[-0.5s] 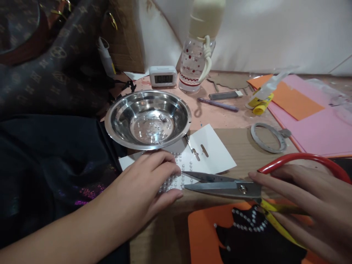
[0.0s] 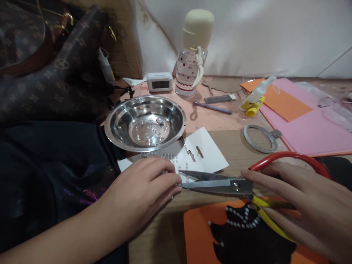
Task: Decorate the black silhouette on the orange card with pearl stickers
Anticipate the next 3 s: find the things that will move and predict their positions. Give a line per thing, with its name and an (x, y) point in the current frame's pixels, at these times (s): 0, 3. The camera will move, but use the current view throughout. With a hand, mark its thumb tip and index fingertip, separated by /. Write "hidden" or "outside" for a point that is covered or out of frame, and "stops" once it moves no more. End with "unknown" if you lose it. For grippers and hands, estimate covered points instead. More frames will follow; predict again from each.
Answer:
scissors with red and yellow handles: (250, 188) (265, 183)
pearl sticker sheet with white backing: (173, 166) (176, 180)
left hand: (176, 185)/(178, 184) (174, 171)/(173, 170)
right hand: (264, 200)/(241, 174) (303, 199)/(275, 172)

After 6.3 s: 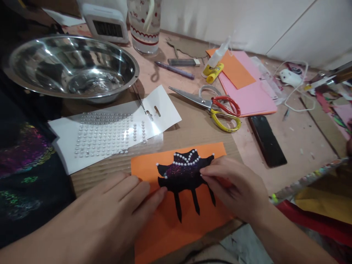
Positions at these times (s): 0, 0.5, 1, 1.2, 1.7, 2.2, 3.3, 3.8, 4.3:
left hand: (135, 203)/(161, 193) (137, 202)/(156, 203) (146, 203)/(153, 202) (150, 198)/(151, 205) (153, 198)/(153, 204) (147, 199)/(152, 202) (152, 201)/(154, 201) (141, 200)/(156, 197) unknown
right hand: (204, 175)/(199, 178) (192, 179)/(189, 185) (177, 182)/(171, 182) (178, 184)/(168, 181) (177, 185)/(170, 183) (179, 185)/(170, 179) (181, 186)/(174, 186) (202, 163)/(196, 172) (208, 165)/(205, 176)

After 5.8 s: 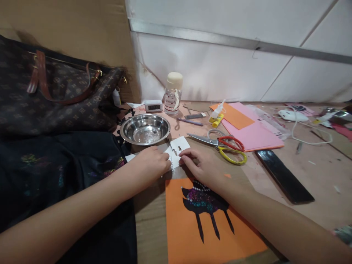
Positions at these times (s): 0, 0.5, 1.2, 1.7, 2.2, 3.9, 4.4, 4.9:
scissors with red and yellow handles: (218, 144) (218, 144) (218, 144) (218, 145) (229, 142) (203, 174) (203, 174) (214, 161)
pearl sticker sheet with white backing: (169, 158) (167, 162) (165, 163) (164, 162) (161, 166) (164, 169) (164, 171) (161, 169)
left hand: (160, 167)/(162, 170) (166, 159)/(164, 161) (165, 157)/(166, 159) (164, 156)/(167, 156) (164, 155)/(167, 157) (166, 162)/(166, 163) (167, 162)/(167, 164) (165, 151)/(162, 153)
right hand: (183, 157)/(179, 157) (183, 160)/(178, 160) (189, 157)/(183, 157) (230, 152)/(219, 141) (233, 150)/(225, 136) (211, 182)/(200, 169) (213, 181)/(199, 169) (216, 168)/(210, 157)

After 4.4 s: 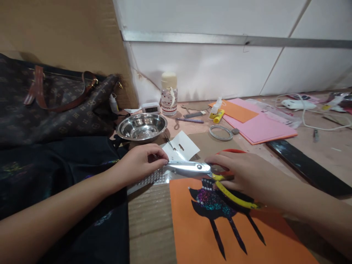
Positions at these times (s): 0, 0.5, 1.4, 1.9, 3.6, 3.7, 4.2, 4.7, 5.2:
scissors with red and yellow handles: (211, 172) (221, 156) (219, 140) stops
pearl sticker sheet with white backing: (163, 167) (154, 166) stops
short strip of pearl stickers: hidden (162, 150) (192, 195) (196, 202) (204, 204) stops
left hand: (167, 161)/(167, 163) (164, 148)/(161, 152) (193, 193)/(196, 194) (194, 201)/(196, 203) (190, 230)/(191, 223) (193, 228)/(193, 221) (188, 226)/(193, 220) unknown
right hand: (223, 179)/(205, 167) (224, 163)/(216, 151) (200, 204)/(199, 199) (198, 202)/(197, 209) (213, 204)/(209, 208) (213, 202)/(208, 208) (217, 203)/(207, 203) (219, 208)/(209, 209) (220, 199)/(211, 203)

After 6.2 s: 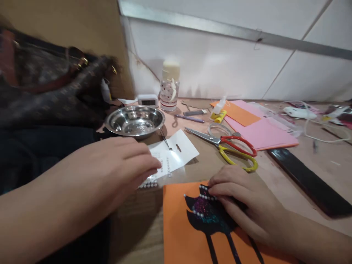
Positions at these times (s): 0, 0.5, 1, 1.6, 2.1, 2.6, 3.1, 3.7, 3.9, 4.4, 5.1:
scissors with red and yellow handles: (219, 142) (219, 142) (219, 142) (219, 142) (219, 142) (219, 142) (219, 142) (220, 143) (220, 143) (227, 137) (212, 163)
pearl sticker sheet with white backing: (161, 163) (157, 165) (156, 166) (156, 166) (156, 168) (156, 166) (156, 166) (157, 165) (157, 167) (156, 165) (156, 168)
left hand: (151, 171)/(155, 176) (160, 175)/(162, 166) (163, 167)/(157, 173) (158, 161)/(157, 163) (157, 161)/(158, 164) (156, 156)/(158, 159) (157, 156)/(159, 158) (157, 156)/(159, 158) (156, 155)/(159, 158) (157, 156)/(162, 154) (158, 157)/(159, 159)
right hand: (221, 196)/(208, 195) (210, 204)/(196, 196) (207, 206)/(194, 201) (220, 190)/(208, 177) (195, 231)/(187, 200) (199, 226)/(186, 201) (204, 221)/(189, 198) (235, 153)/(221, 139) (235, 152)/(220, 135) (222, 157)/(217, 132) (222, 174)/(207, 163)

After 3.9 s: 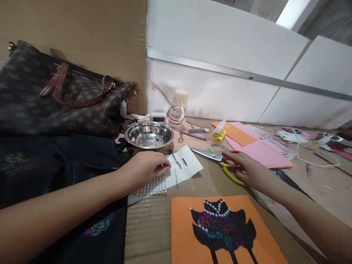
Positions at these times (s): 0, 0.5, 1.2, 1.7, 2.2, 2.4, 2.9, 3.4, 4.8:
scissors with red and yellow handles: (222, 160) (228, 155) (216, 178) (212, 183) (212, 183) (212, 183) (214, 183) (221, 162) (217, 163)
short strip of pearl stickers: hidden hidden hidden hidden hidden hidden hidden (171, 160) (210, 220)
left hand: (167, 167)/(168, 170) (167, 168)/(171, 166) (168, 169)/(169, 171) (169, 170)/(169, 171) (169, 171)/(170, 174) (169, 172)/(170, 174) (169, 169)/(170, 172) (170, 163)/(170, 165) (188, 232)/(190, 233)
right hand: (236, 170)/(222, 153) (225, 172)/(220, 150) (224, 188)/(211, 178) (223, 192)/(206, 179) (225, 192)/(204, 178) (225, 192)/(205, 178) (226, 194)/(208, 186) (225, 169)/(217, 159) (213, 216)/(211, 219)

